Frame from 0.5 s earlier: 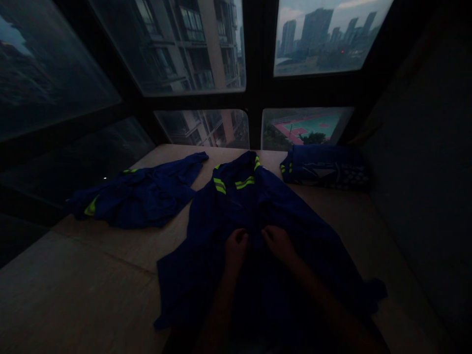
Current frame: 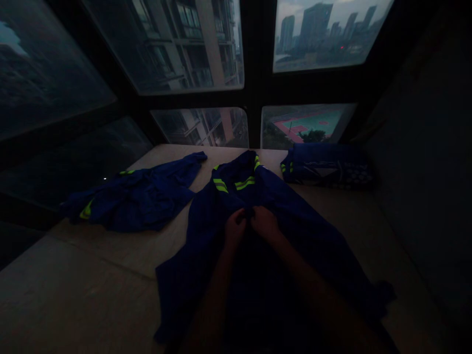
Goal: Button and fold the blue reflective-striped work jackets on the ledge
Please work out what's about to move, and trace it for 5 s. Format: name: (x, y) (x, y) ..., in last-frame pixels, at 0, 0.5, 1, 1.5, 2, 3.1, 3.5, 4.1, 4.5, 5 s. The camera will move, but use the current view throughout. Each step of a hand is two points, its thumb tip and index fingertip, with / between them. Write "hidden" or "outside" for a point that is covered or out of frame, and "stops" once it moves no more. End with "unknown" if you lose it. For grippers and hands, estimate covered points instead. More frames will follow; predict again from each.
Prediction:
left hand: (246, 219)/(245, 210) (257, 213)/(256, 204) (246, 210)/(251, 195) (261, 202)/(262, 199) (247, 204)/(247, 203) (252, 215)/(252, 212) stops
right hand: (253, 216)/(250, 213) (269, 207)/(266, 205) (267, 206)/(267, 205) (264, 206)/(265, 206) (263, 206)/(262, 205) (254, 215)/(251, 210) (251, 221)/(250, 209) (255, 215)/(250, 212) (253, 215)/(251, 214) (254, 208)/(253, 213)

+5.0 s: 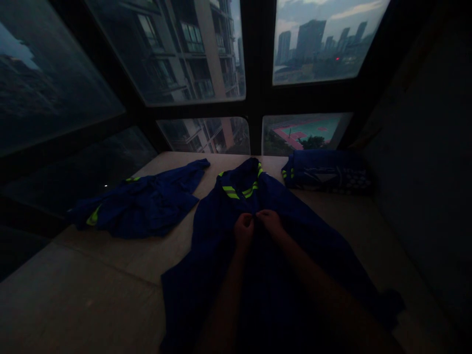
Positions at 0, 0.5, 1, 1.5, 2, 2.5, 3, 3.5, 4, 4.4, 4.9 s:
blue work jacket with reflective stripes: (262, 264) (262, 260) (258, 258) (257, 258) (261, 254) stops
left hand: (254, 220)/(253, 217) (243, 213)/(244, 210) (241, 205)/(243, 206) (237, 198)/(236, 199) (256, 183)/(256, 180) (257, 186)/(260, 182) (255, 183)/(258, 184) stops

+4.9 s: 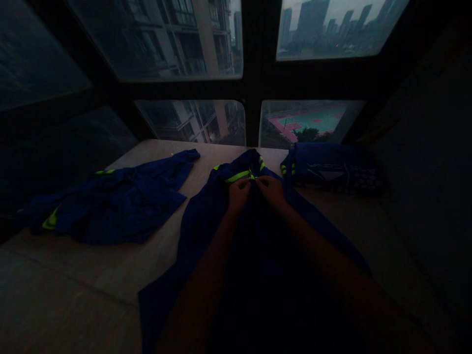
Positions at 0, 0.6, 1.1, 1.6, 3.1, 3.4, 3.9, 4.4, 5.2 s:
blue work jacket with reflective stripes: (255, 264) (254, 264) (255, 263) (255, 263) (248, 256) (246, 255) (246, 250) (247, 245) (247, 251)
left hand: (250, 184)/(252, 181) (249, 181)/(250, 183) (248, 182)/(249, 183) (245, 190)/(244, 183) (215, 180)/(213, 174) (221, 175)/(222, 171) (226, 177)/(227, 177) (201, 165)/(204, 162) (199, 184)/(202, 188)
right hand: (256, 181)/(253, 181) (256, 183)/(253, 183) (253, 181)/(251, 183) (257, 186)/(254, 188) (231, 184)/(234, 180) (233, 194)/(236, 190) (241, 183)/(240, 185) (282, 151)/(278, 150) (266, 169)/(258, 165)

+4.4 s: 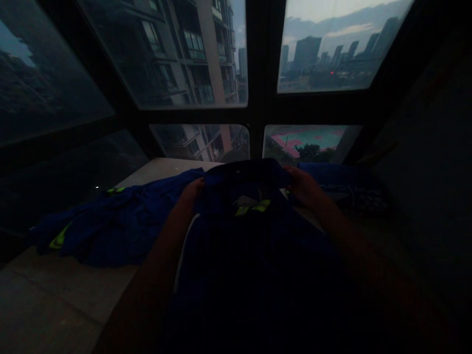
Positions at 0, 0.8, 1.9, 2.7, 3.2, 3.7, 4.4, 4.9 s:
blue work jacket with reflective stripes: (254, 270) (254, 277) (253, 275) (256, 277) (254, 257) (259, 250) (258, 268) (260, 273)
left hand: (209, 185)/(212, 182) (206, 203)/(209, 207) (207, 208)/(208, 211) (215, 218)/(211, 216) unknown
right hand: (287, 172)/(283, 171) (272, 189)/(264, 185) (283, 191)/(280, 195) (279, 195)/(279, 190) (277, 146)/(273, 145) (264, 179)/(259, 172) (256, 245)/(249, 232) (378, 342)/(354, 318)

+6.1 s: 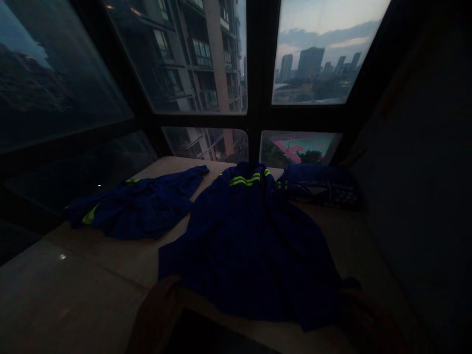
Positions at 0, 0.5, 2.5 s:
left hand: (173, 290)/(180, 280) (174, 283)/(182, 279) (174, 300)/(183, 283)
right hand: (353, 310)/(340, 291) (349, 292)/(337, 280) (359, 307)/(344, 282)

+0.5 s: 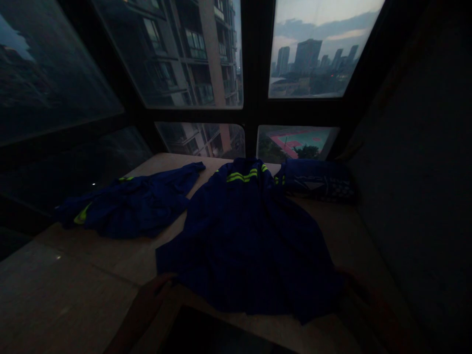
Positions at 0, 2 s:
left hand: (171, 281)/(179, 277) (172, 298)/(181, 280)
right hand: (344, 284)/(333, 272) (354, 298)/(339, 274)

